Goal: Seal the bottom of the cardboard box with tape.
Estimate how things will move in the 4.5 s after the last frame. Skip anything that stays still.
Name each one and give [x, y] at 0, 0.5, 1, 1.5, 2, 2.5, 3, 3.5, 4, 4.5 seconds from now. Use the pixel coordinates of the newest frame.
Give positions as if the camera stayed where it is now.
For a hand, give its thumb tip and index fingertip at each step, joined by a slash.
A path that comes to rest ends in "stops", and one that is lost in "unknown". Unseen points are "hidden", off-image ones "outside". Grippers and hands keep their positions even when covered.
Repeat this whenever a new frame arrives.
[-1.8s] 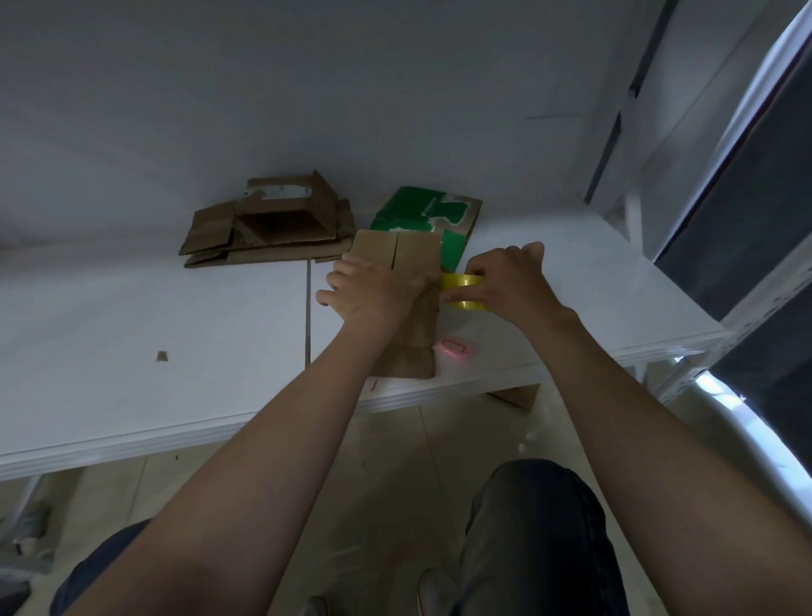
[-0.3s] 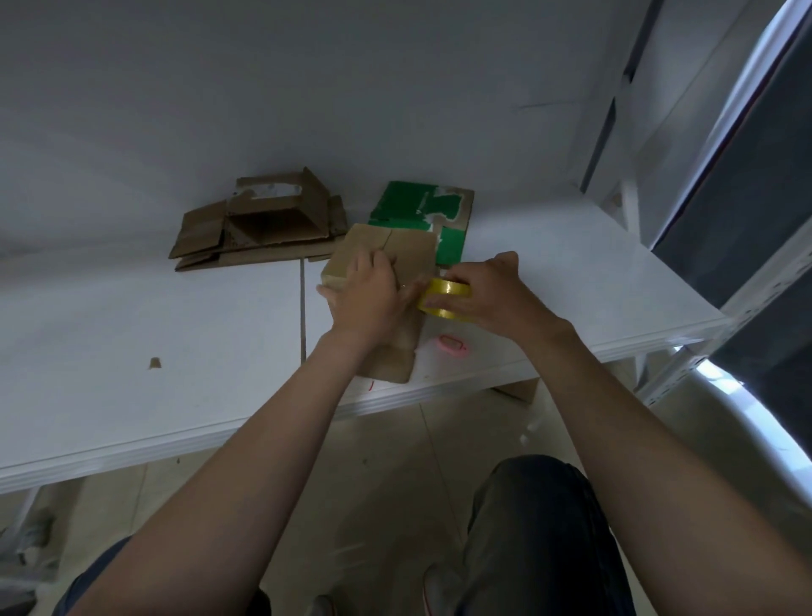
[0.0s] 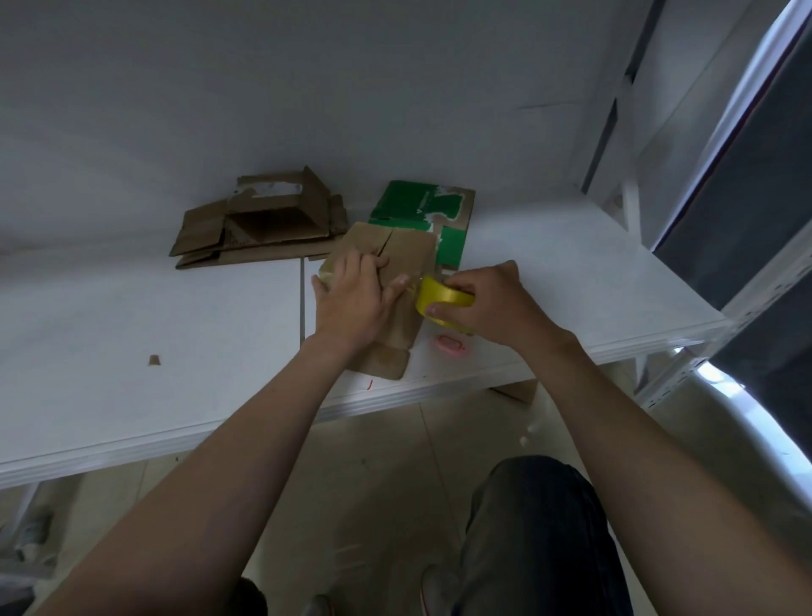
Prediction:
brown cardboard box with white shipping label: [383, 292] [387, 291] [382, 289] [341, 284] [324, 294] [366, 266] [352, 279] [358, 283] stops
yellow roll of packing tape: [444, 301] [467, 301] [444, 295] [415, 330] [373, 391] [340, 340] [300, 350] [349, 378] stops
small pink box cutter: [450, 344] [450, 344] [450, 344] [450, 344] [450, 344] [450, 344] [450, 344] [450, 344] [452, 314] [448, 274]
left hand: [405, 272]/[380, 264] [408, 283]/[379, 269] [424, 289]/[378, 266] [393, 290]/[384, 250] [368, 319]/[380, 291] [384, 283]/[344, 264] [352, 323]/[357, 284] [369, 330]/[362, 282] [373, 330]/[363, 281] [381, 326]/[362, 281]
right hand: [430, 304]/[447, 303] [441, 288]/[464, 298] [419, 294]/[434, 287] [385, 293]/[410, 199] [365, 338]/[355, 180] [372, 281]/[386, 211] [367, 323]/[377, 262] [427, 294]/[447, 257] [441, 308]/[450, 313] [446, 270]/[460, 249]

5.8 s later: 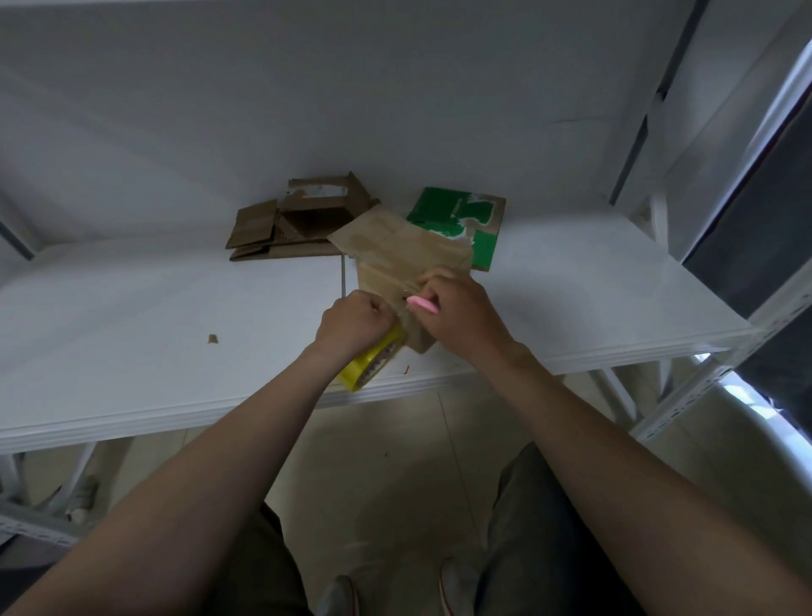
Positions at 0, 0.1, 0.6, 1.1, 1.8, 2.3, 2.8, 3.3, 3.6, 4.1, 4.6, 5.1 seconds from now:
brown cardboard box with white shipping label: [403, 269] [403, 271] [404, 266] [403, 272] [416, 274] [410, 276] [399, 277] [398, 279] [390, 261] [411, 273] [394, 311] [393, 306]
yellow roll of packing tape: [370, 357] [367, 355] [368, 360] [348, 353] [348, 345] [351, 346] [346, 345] [365, 343] [355, 315] [339, 265] [318, 297] [331, 297]
small pink box cutter: [422, 305] [423, 308] [409, 311] [417, 326] [469, 333] [470, 341] stops
left hand: [385, 305]/[389, 318] [386, 305]/[385, 319] [389, 309]/[385, 320] [357, 301]/[358, 313] [358, 297]/[360, 299] [358, 294]/[361, 297] [352, 294]/[355, 299] [394, 314]/[359, 304] [382, 307]/[342, 283] [374, 254]/[328, 225] [357, 272]/[316, 246] [368, 274]/[323, 253]
right hand: [410, 302]/[430, 313] [415, 304]/[430, 310] [402, 301]/[422, 297] [406, 328]/[425, 337] [461, 332]/[460, 335] [418, 291]/[419, 265] [397, 285]/[410, 272] [442, 287]/[445, 264] [443, 275]/[445, 249] [435, 227]/[454, 196] [414, 258]/[416, 231] [394, 286]/[398, 265]

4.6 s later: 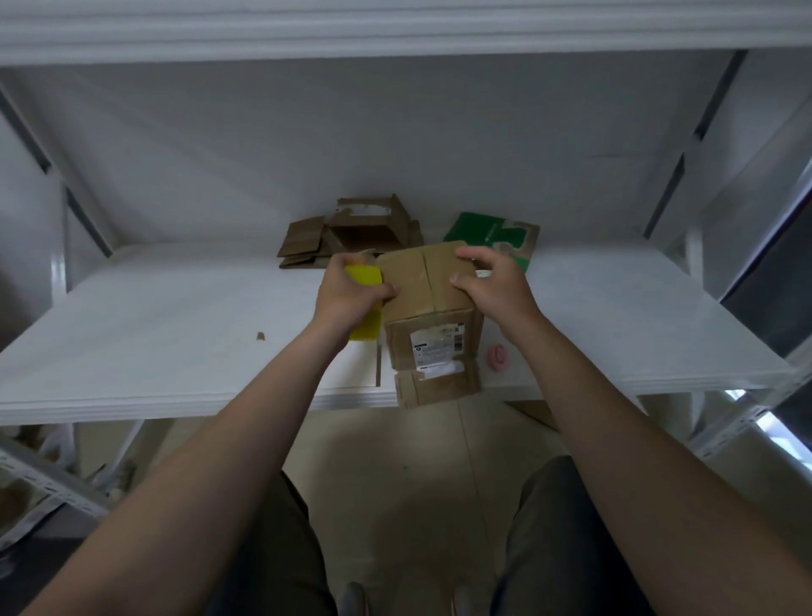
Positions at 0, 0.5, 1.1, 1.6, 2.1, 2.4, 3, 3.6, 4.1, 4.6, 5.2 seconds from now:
brown cardboard box with white shipping label: [431, 320] [429, 317] [425, 345] [425, 344] [421, 328] stops
yellow roll of packing tape: [364, 302] [374, 303] [369, 320] [368, 317] [347, 284] [371, 291] [416, 326] [461, 366] [500, 340] [527, 313] [488, 298]
left hand: [401, 282]/[365, 256] [409, 285]/[369, 264] [404, 295]/[369, 281] [404, 294]/[370, 278] [373, 255]/[348, 241] [374, 251]/[381, 242] [419, 281]/[432, 265] [419, 287]/[423, 290] [393, 287]/[392, 288] [352, 310]/[354, 309] [371, 294]/[374, 293]
right hand: [453, 273]/[456, 249] [433, 297]/[437, 279] [415, 321]/[436, 285] [423, 352]/[442, 286] [415, 344]/[442, 279] [432, 286]/[453, 253] [424, 299]/[413, 327] [445, 335]/[449, 358] [485, 327]/[502, 338] [520, 280]/[552, 317] [489, 270]/[509, 297]

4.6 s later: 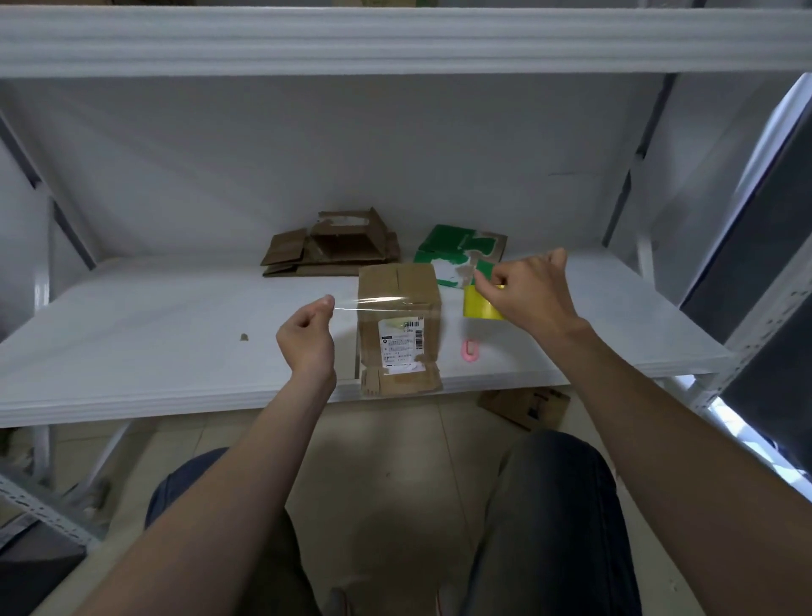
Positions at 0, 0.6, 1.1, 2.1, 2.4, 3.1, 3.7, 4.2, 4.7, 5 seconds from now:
brown cardboard box with white shipping label: [398, 326] [398, 326] [397, 312] [398, 306] [399, 306] [397, 305] [397, 304] [388, 299] stops
yellow roll of packing tape: [487, 298] [457, 292] [454, 291] [454, 293] [454, 295] [453, 294] [454, 295] [452, 295] [446, 297] [447, 304]
left hand: [331, 300]/[333, 300] [349, 290]/[353, 291] [346, 298]/[346, 279] [374, 269]/[372, 275] [381, 269]/[364, 276] [382, 282]/[364, 268] [407, 290]/[376, 254] [420, 293]/[392, 273] stops
right hand: [480, 269]/[509, 301] [456, 267]/[475, 291] [454, 267]/[468, 291] [454, 268]/[465, 289] [453, 268]/[464, 290] [449, 268]/[464, 290] [440, 272]/[461, 294] [444, 289]/[446, 284] [433, 286]/[443, 290] [433, 289]/[441, 292]

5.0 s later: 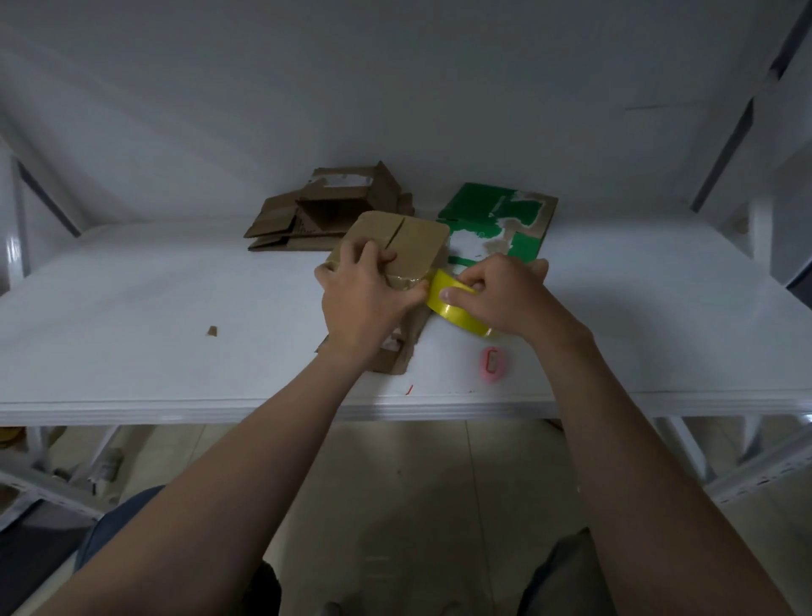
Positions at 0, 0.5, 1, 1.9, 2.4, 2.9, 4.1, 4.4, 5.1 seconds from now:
brown cardboard box with white shipping label: [387, 288] [363, 305] [343, 306] [366, 302] [383, 303] [382, 306] [382, 307] [380, 305] [373, 300]
yellow roll of packing tape: [459, 304] [418, 385] [361, 416] [348, 394] [362, 384] [356, 394] [358, 395] [356, 396] [355, 403]
small pink box cutter: [491, 363] [491, 363] [491, 363] hidden hidden [480, 357] [475, 300] [464, 303] [408, 344]
left hand: [427, 284]/[387, 260] [393, 324]/[381, 258] [368, 339]/[386, 234] [391, 342]/[382, 301] [387, 345]/[395, 300] [392, 344]/[395, 295] [392, 354]/[394, 296] [389, 345]/[394, 294] [375, 338]/[381, 355]
right hand: [439, 283]/[453, 286] [380, 340]/[382, 188] [368, 345]/[364, 177] [389, 345]/[418, 278] [412, 334]/[454, 260] [466, 353]/[487, 375] [472, 302]/[466, 284] [450, 294]/[450, 287] [397, 338]/[412, 330]

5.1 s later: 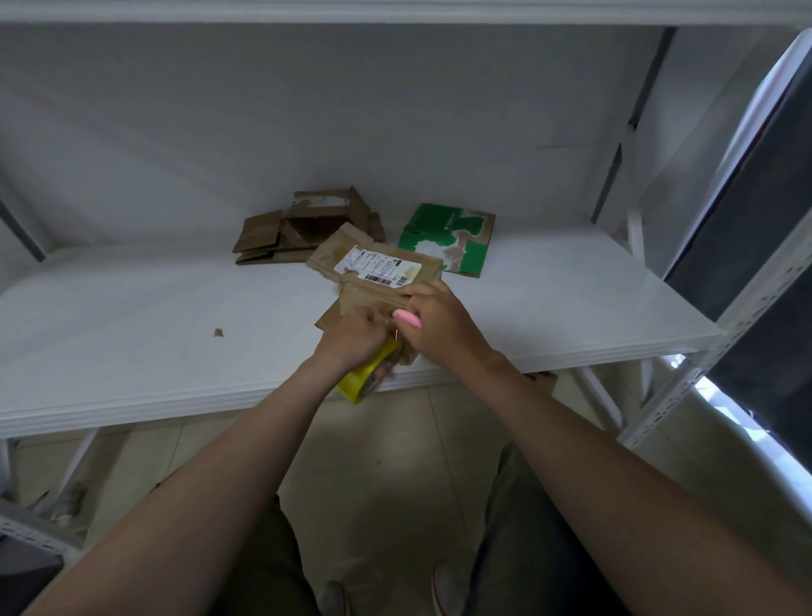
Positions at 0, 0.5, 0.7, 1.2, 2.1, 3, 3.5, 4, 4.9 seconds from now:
brown cardboard box with white shipping label: [378, 287] [376, 288] [380, 288] [388, 292] [394, 295] [387, 293] [383, 292] [392, 291] [381, 259]
yellow roll of packing tape: [369, 367] [364, 363] [348, 365] [348, 265] [329, 277] [331, 277] [319, 342] [343, 333] [311, 307]
small pink box cutter: [407, 318] [407, 323] [414, 344] [427, 322] hidden hidden [463, 337] stops
left hand: [382, 315]/[385, 330] [372, 310]/[377, 326] [356, 316]/[364, 326] [380, 261]/[359, 250] [390, 280]/[378, 263] [395, 278]/[379, 269] [321, 294]/[313, 298] [367, 306]/[339, 294] [344, 292]/[309, 268]
right hand: [399, 313]/[408, 309] [400, 316]/[402, 299] [412, 345]/[419, 347] [412, 326]/[422, 332] [395, 296]/[412, 255] [396, 293]/[392, 273] [419, 274]/[429, 245] [430, 265]/[424, 268] [425, 305]/[418, 239]

